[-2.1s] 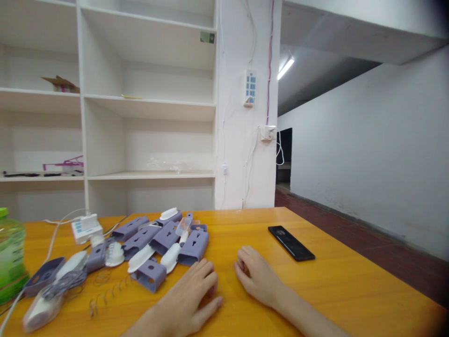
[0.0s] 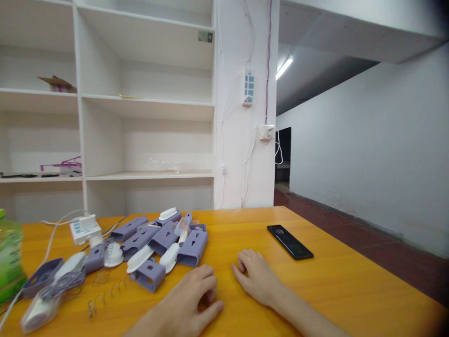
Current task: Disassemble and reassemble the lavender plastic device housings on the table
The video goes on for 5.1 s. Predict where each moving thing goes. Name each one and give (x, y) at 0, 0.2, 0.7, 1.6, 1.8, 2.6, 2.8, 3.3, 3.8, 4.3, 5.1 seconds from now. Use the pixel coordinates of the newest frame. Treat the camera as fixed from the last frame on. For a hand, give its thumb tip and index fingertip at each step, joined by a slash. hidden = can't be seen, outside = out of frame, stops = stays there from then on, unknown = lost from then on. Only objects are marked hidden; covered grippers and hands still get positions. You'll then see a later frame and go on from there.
large lavender housing with keyhole slot: (192, 246) (192, 246) (192, 246) (192, 246) (192, 246) (192, 246) (192, 246) (192, 246) (192, 246) (192, 246) (214, 254)
left hand: (217, 306)/(212, 303) (217, 305)/(211, 303) (219, 300)/(209, 303) (218, 296)/(210, 300) (221, 302)/(213, 304) (216, 296)/(212, 301) (216, 296)/(212, 303) (217, 293)/(211, 299) (218, 291)/(212, 297) (220, 296)/(213, 301) (204, 279)/(215, 256)
right hand: (237, 264)/(242, 272) (237, 265)/(242, 273) (238, 264)/(244, 274) (232, 268)/(239, 278) (232, 265)/(238, 275) (232, 272)/(239, 279) (230, 278)/(239, 286) (234, 273)/(240, 282) (233, 276)/(238, 281) (231, 282)/(238, 286) (233, 272)/(231, 263)

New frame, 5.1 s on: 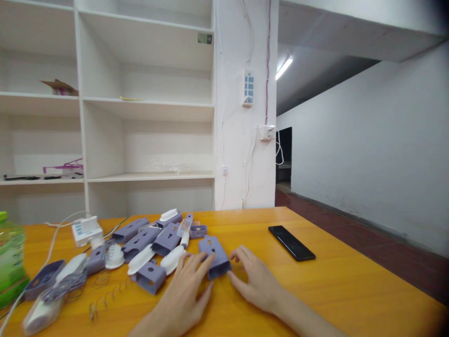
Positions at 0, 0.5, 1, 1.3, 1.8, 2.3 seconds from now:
large lavender housing with keyhole slot: (215, 256) (220, 257) (230, 263) (230, 262) stops
white oval brush insert: (172, 259) (178, 256) (195, 266) stops
left hand: (205, 280)/(216, 257) (174, 259)/(173, 253) (191, 272)/(196, 248) (175, 251)/(171, 246) (130, 278)/(137, 269) (174, 249)/(170, 249)
right hand: (234, 274)/(232, 264) (241, 263)/(229, 251) (253, 257)/(242, 254) (242, 257)/(236, 253) (233, 271)/(229, 248) (233, 268)/(230, 268)

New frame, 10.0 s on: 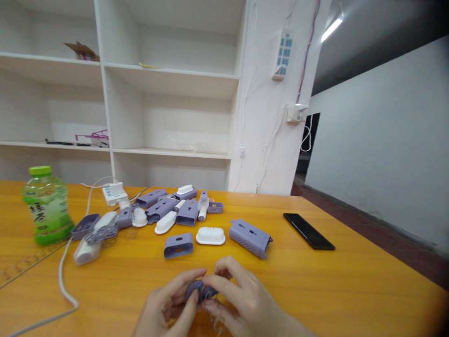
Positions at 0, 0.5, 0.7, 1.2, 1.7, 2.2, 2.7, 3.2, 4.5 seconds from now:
short lavender cap with oval hole: (178, 246) (178, 246) (178, 246) (181, 261) (182, 279) (237, 233) (232, 238) (230, 231) (229, 230)
metal coil spring: (216, 318) (220, 264) (220, 261) (221, 259) (225, 262) (228, 272) (234, 271) (231, 273) (228, 274)
flat lavender slotted plate: (201, 291) (214, 288) (217, 288) (219, 290) (225, 288) (228, 291) (236, 290) (234, 296) (231, 298)
right hand: (209, 305)/(203, 287) (210, 296)/(211, 287) (211, 296)/(215, 283) (217, 273)/(215, 266) (225, 265)/(220, 248) (227, 262)/(221, 257) (232, 251)/(223, 243) (226, 255)/(222, 249) (223, 258)/(219, 251)

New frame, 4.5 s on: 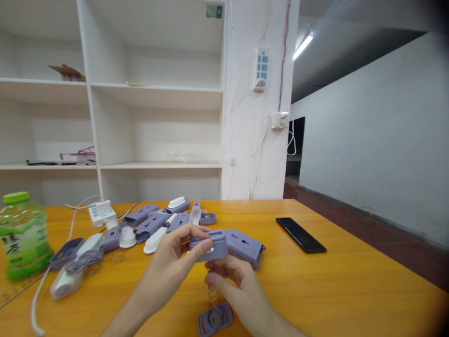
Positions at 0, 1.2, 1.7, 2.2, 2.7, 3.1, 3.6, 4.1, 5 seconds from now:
short lavender cap with oval hole: (209, 246) (209, 246) (213, 250) (215, 252) (216, 256) (211, 250) (217, 257) (217, 255) (235, 265)
metal coil spring: (213, 292) (216, 295) (214, 291) (214, 286) (215, 288) (217, 280) (211, 287) (211, 285) (210, 281)
flat lavender slotted plate: (215, 319) (218, 323) (216, 318) (215, 306) (215, 309) (220, 294) (210, 304) (210, 305) (186, 297)
left hand: (210, 241)/(209, 243) (211, 241)/(209, 243) (214, 248)/(214, 247) (219, 254)/(219, 250) (220, 257)/(217, 257) (214, 252)/(212, 249) (222, 266)/(219, 245) (219, 267)/(216, 243) (194, 238)/(196, 236)
right hand: (207, 275)/(205, 268) (211, 273)/(207, 269) (211, 272)/(205, 258) (211, 270)/(209, 260) (214, 267)/(210, 258) (210, 268)/(208, 258) (225, 268)/(218, 240) (226, 269)/(218, 244) (230, 245)/(232, 245)

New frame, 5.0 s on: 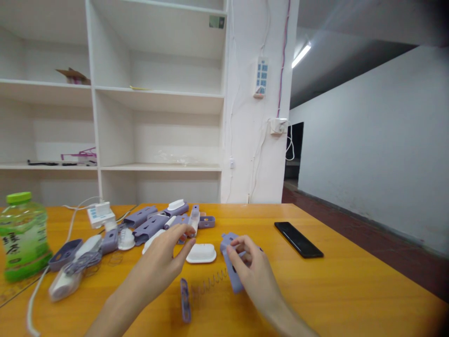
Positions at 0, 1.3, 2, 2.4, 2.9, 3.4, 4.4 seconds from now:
white oval brush insert: (201, 254) (201, 254) (201, 254) (196, 255) (178, 244) (185, 242) (185, 242)
short lavender cap with oval hole: (234, 269) (229, 295) stops
metal coil spring: (209, 284) (198, 302) stops
flat lavender slotted plate: (185, 300) (172, 307) stops
small white roller with lavender end: (194, 226) hidden (209, 227) (212, 237) (208, 236) (215, 242) (216, 245)
left hand: (195, 240)/(196, 239) (200, 228)/(199, 220) (210, 219)/(209, 220) (214, 229)/(211, 229) (210, 230)/(206, 229) (216, 235)/(212, 235) (219, 237)/(214, 240)
right hand: (229, 248)/(231, 248) (234, 254)/(235, 233) (254, 266)/(235, 241) (229, 269)/(236, 246) (231, 262)/(234, 235) (231, 265)/(233, 236) (231, 266)/(233, 237)

